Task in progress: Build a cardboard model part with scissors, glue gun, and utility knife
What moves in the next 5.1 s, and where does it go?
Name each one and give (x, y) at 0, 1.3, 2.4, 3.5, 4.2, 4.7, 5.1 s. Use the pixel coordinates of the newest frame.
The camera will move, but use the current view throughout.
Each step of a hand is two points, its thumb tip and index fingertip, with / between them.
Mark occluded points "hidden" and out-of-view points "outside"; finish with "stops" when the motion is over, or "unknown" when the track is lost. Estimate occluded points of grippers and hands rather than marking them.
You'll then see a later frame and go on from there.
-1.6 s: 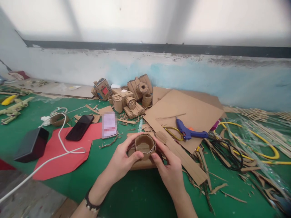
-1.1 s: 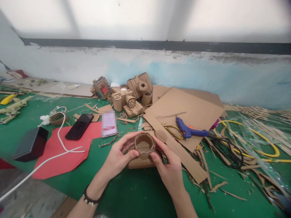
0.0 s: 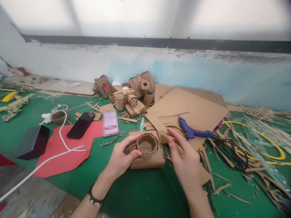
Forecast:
round cardboard disc: (164, 136) hidden (150, 138) (146, 142) (147, 143) (143, 144) (146, 144)
left hand: (143, 152)/(143, 134) (149, 154)/(144, 134) (152, 155)/(144, 131) (150, 159)/(142, 128) (146, 158)/(145, 132) (146, 155)/(139, 129) (146, 156)/(138, 129)
right hand: (168, 140)/(165, 131) (155, 144)/(152, 152) (154, 146)/(153, 137) (149, 149)/(144, 147) (155, 146)/(148, 145) (144, 149)/(149, 145) (144, 149)/(151, 149)

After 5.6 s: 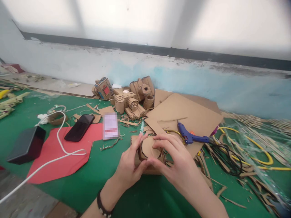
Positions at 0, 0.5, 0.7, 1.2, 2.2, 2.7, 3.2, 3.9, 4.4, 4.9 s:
left hand: (149, 160)/(142, 134) (149, 161)/(143, 135) (148, 161)/(143, 135) (150, 162)/(144, 135) (147, 163)/(151, 145) (147, 153)/(145, 141) (148, 149)/(146, 139) (155, 161)/(147, 139) (151, 159)/(146, 140) (153, 164)/(145, 136)
right hand: (150, 152)/(154, 150) (157, 154)/(146, 146) (153, 156)/(143, 144) (154, 158)/(145, 148) (159, 150)/(156, 147) (152, 154)/(144, 140) (154, 151)/(148, 150) (155, 157)/(151, 152) (150, 152)/(158, 159) (164, 150)/(161, 152)

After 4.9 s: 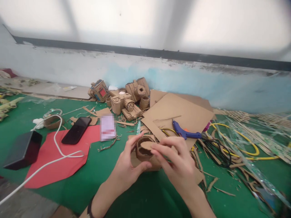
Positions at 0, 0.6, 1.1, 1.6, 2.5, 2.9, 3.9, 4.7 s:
round cardboard disc: (148, 146) (121, 140) (127, 131) (148, 100) (150, 96) (153, 99) (162, 108) (160, 107)
blue hot glue gun: (183, 133) (183, 133) (183, 133) (198, 118) (197, 112) stops
scissors with red and yellow handles: (168, 132) (168, 132) (168, 132) (168, 132) (185, 114) (179, 108) (171, 115) (169, 120)
left hand: (149, 161)/(141, 135) (123, 138)/(121, 140) (129, 128)/(123, 126) (153, 98)/(141, 98) (155, 94)/(148, 98) (158, 96)/(151, 100) (169, 107)/(161, 108) (166, 107)/(160, 108)
right hand: (158, 147)/(154, 148) (189, 138)/(186, 135) (190, 137)/(186, 131) (206, 125)/(202, 124) (190, 124)/(186, 121) (168, 114)/(170, 120) (164, 126)/(157, 127) (159, 127)/(158, 131)

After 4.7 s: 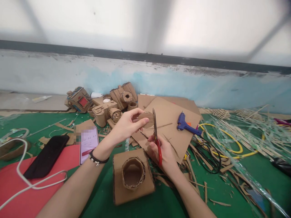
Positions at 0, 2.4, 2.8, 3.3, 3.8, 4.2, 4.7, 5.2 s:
round cardboard disc: (146, 119) (145, 121) (143, 120) (140, 118) (137, 115) (140, 117) (144, 154) (133, 171)
scissors with red and yellow handles: (156, 136) (155, 137) (155, 136) (154, 137) (166, 132) (163, 133) (163, 142) (163, 142)
left hand: (152, 120)/(147, 120) (154, 121)/(147, 119) (151, 120)/(145, 118) (147, 119)/(142, 119) (144, 116)/(139, 111) (144, 121)/(142, 107) (129, 159)/(126, 133) (143, 183)/(133, 151)
right hand: (148, 140)/(148, 143) (148, 143)/(146, 143) (146, 141)/(149, 144) (147, 139)/(151, 147) (169, 137)/(169, 136) (166, 132)/(167, 127) (143, 166)/(144, 155) (138, 178)/(134, 162)

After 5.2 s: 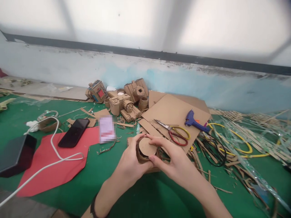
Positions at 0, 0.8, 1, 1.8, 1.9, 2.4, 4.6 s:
left hand: (155, 159)/(146, 135) (156, 157)/(146, 138) (155, 158)/(145, 138) (156, 156)/(145, 137) (158, 156)/(146, 137) (156, 154)/(146, 135) (151, 153)/(151, 140)
right hand: (151, 153)/(148, 141) (147, 168)/(140, 148) (146, 166)/(140, 149) (153, 164)/(143, 149) (155, 161)/(145, 150) (161, 154)/(152, 146) (148, 163)/(142, 149)

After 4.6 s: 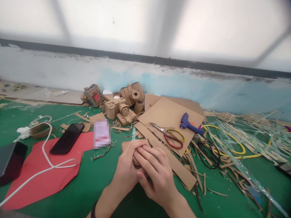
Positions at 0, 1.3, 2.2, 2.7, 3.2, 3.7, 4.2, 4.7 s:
round cardboard disc: (138, 156) hidden (140, 150) (143, 153) (142, 154) (141, 152) hidden hidden
blue hot glue gun: (188, 124) (194, 116) (185, 150) (186, 153) (187, 154) (179, 152) (177, 151) (169, 147)
left hand: (145, 158)/(145, 145) (142, 161)/(152, 154) (143, 168)/(137, 144) (143, 162)/(151, 151) (143, 159)/(156, 144) (143, 158)/(148, 141) (117, 145)/(126, 138) (142, 161)/(132, 145)
right hand: (141, 169)/(135, 154) (191, 124)/(191, 116) (177, 151)/(173, 157) (177, 154)/(172, 158) (181, 155)/(175, 162) (173, 153)/(175, 163) (169, 152)/(167, 158) (160, 149)/(160, 152)

